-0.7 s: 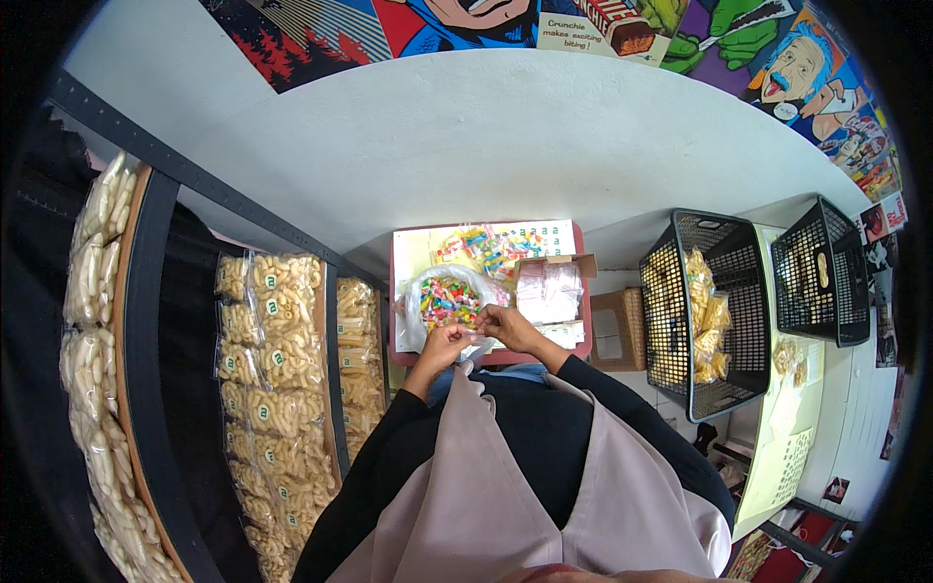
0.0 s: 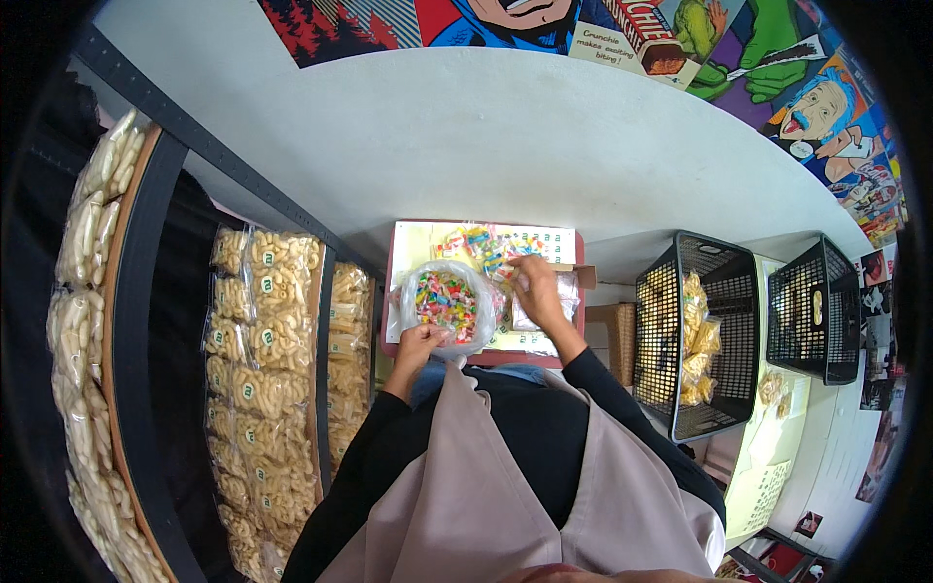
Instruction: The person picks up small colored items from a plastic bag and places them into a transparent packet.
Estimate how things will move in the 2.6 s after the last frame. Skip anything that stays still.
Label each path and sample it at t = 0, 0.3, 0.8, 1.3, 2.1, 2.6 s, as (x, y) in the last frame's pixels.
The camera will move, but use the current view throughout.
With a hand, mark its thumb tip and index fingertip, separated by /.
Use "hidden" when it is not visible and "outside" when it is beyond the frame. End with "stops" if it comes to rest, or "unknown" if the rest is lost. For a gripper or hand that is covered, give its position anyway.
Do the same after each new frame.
small transparent packet: (445, 343) (441, 340) (447, 331) (448, 335) (463, 322) (459, 325)
left hand: (445, 334)/(446, 332) (443, 329)/(444, 327) (451, 327)/(453, 325) (448, 328)/(450, 325) (467, 321)/(467, 309) (451, 326)/(451, 325)
right hand: (516, 279)/(512, 263) (558, 291)/(554, 284) (549, 339)/(545, 327) (540, 349)/(546, 315) (472, 314)/(474, 313) (474, 318)/(475, 315)

